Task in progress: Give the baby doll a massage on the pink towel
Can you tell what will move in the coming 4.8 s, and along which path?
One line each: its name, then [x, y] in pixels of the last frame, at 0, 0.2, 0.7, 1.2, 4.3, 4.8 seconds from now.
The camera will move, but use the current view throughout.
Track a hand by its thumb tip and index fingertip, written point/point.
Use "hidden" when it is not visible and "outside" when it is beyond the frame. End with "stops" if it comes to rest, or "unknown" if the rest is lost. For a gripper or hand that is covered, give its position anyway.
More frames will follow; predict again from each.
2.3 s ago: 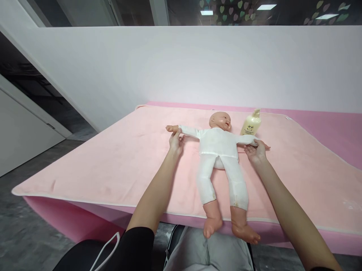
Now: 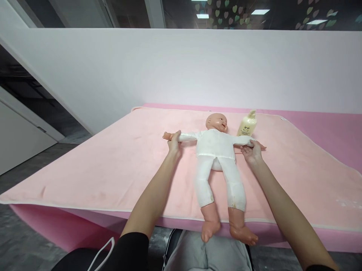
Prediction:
left hand: [180, 131]/[178, 135] [179, 130]/[178, 134] [179, 131]/[176, 135] [180, 131]/[177, 135] [180, 135]/[178, 127] [179, 136]/[178, 128]

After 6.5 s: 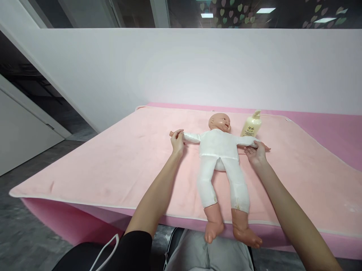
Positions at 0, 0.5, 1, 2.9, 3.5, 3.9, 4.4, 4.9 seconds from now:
left hand: [182, 133]/[184, 131] [182, 135]/[183, 130] [181, 136]/[183, 130] [212, 147]/[217, 146] [224, 123]/[227, 119] [220, 120]/[220, 114] [219, 117]/[216, 114] [220, 121]/[217, 117]

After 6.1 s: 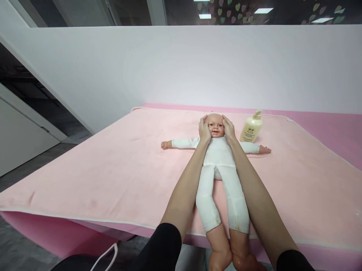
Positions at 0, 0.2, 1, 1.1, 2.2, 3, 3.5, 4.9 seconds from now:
right hand: [223, 118]/[221, 115] [220, 119]/[222, 115] [222, 119]/[222, 116] [223, 120]/[221, 115] [223, 121]/[221, 116] [221, 121]/[223, 116] [222, 122]/[223, 117] [226, 125]/[223, 118]

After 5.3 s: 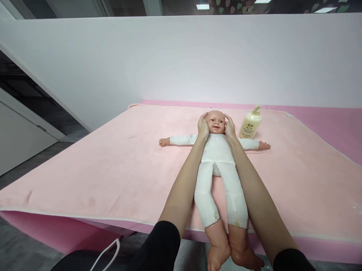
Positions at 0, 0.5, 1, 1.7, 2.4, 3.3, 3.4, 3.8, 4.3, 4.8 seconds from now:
left hand: [205, 121]/[208, 113] [204, 119]/[205, 113] [205, 116]/[205, 113] [206, 120]/[205, 114] [205, 121]/[206, 115] [217, 127]/[209, 114] stops
right hand: [225, 118]/[222, 114] [223, 122]/[220, 114] [223, 122]/[221, 114] [224, 121]/[222, 116] [223, 120]/[218, 118] [213, 126]/[220, 117] stops

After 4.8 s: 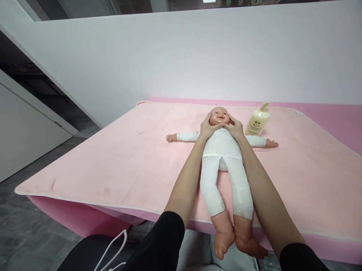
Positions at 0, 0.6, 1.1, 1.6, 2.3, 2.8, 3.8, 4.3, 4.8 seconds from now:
left hand: [224, 124]/[212, 112] [222, 122]/[212, 111] [217, 119]/[212, 111] [212, 115]/[212, 112] [220, 121]/[212, 111] [217, 119]/[212, 111] [218, 119]/[214, 110] [212, 116]/[213, 111] [220, 121]/[213, 111]
right hand: [221, 124]/[227, 114] [223, 123]/[228, 114] [225, 120]/[226, 113] [226, 118]/[226, 114] [223, 121]/[226, 113] [227, 118]/[227, 114] [224, 120]/[227, 113] [229, 117]/[228, 115] [223, 122]/[227, 114]

